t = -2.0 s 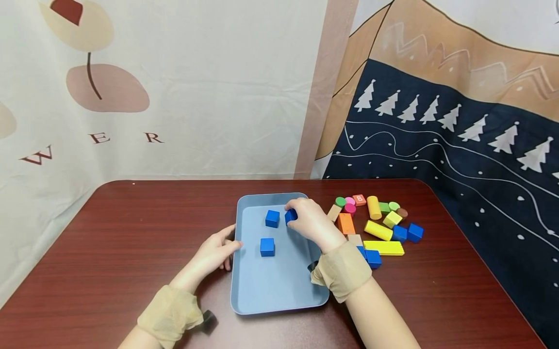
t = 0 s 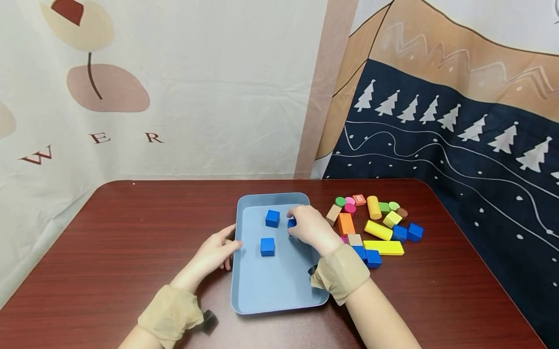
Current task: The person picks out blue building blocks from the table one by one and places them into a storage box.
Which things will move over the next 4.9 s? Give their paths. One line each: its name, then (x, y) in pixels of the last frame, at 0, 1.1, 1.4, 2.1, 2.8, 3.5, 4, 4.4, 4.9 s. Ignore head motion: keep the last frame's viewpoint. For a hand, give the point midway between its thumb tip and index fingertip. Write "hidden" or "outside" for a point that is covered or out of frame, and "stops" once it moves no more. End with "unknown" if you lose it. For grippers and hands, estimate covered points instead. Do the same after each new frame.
right hand: (279, 224) (292, 218) (301, 221) (345, 208) (388, 199) (413, 208) (408, 222) (404, 228) (404, 231)

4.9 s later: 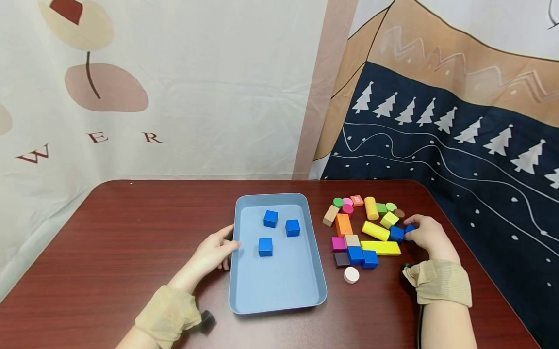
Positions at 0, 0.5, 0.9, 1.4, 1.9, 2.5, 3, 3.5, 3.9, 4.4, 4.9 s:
blue cube block: (410, 230) (411, 228) (411, 221) (393, 212) (369, 207) (329, 214) (312, 221) (301, 226) (292, 231) (286, 233) (280, 237)
right hand: (401, 231) (401, 227) (401, 219) (382, 210) (356, 204) (315, 211) (298, 220) (285, 226) (276, 231) (270, 234) (266, 238)

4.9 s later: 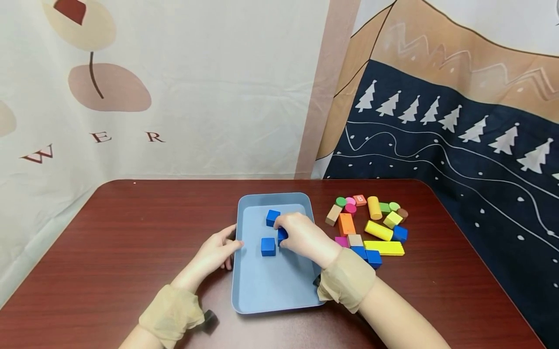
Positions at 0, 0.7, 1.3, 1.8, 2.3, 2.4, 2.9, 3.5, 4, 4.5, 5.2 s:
right hand: (268, 238) (270, 243) (269, 242) (272, 234) (285, 223) (289, 222) (315, 217) (348, 214) (371, 219) (389, 226) (392, 232)

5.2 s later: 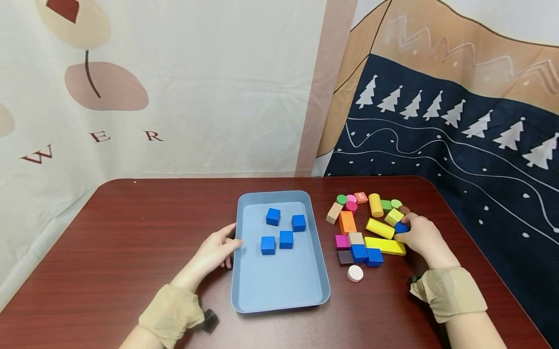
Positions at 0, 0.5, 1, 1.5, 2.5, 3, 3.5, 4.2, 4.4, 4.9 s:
blue cube block: (402, 229) (402, 229) (403, 228) (402, 226) (382, 223) (370, 223) (356, 225) (341, 226) (334, 229) (310, 240)
right hand: (393, 231) (393, 232) (394, 230) (392, 228) (371, 222) (360, 221) (345, 224) (329, 226) (321, 229) (298, 242)

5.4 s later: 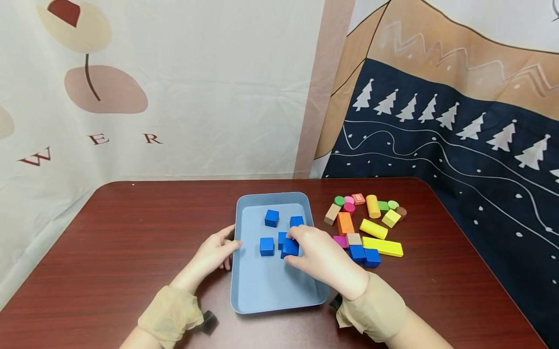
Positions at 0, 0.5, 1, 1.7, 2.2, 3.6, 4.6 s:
blue cube block: (290, 249) (272, 255) (264, 266) (263, 273) stops
right hand: (277, 251) (259, 259) (253, 270) (256, 277) (254, 279) (289, 247) (339, 234)

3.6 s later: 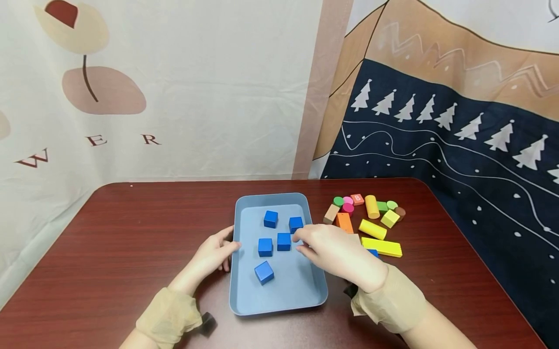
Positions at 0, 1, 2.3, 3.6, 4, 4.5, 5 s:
blue cube block: (373, 253) (373, 253) (373, 253) (369, 256) (370, 248) (368, 237) (359, 232)
right hand: (288, 248) (338, 234) (357, 251) (359, 258) (362, 250) (355, 236) (346, 231)

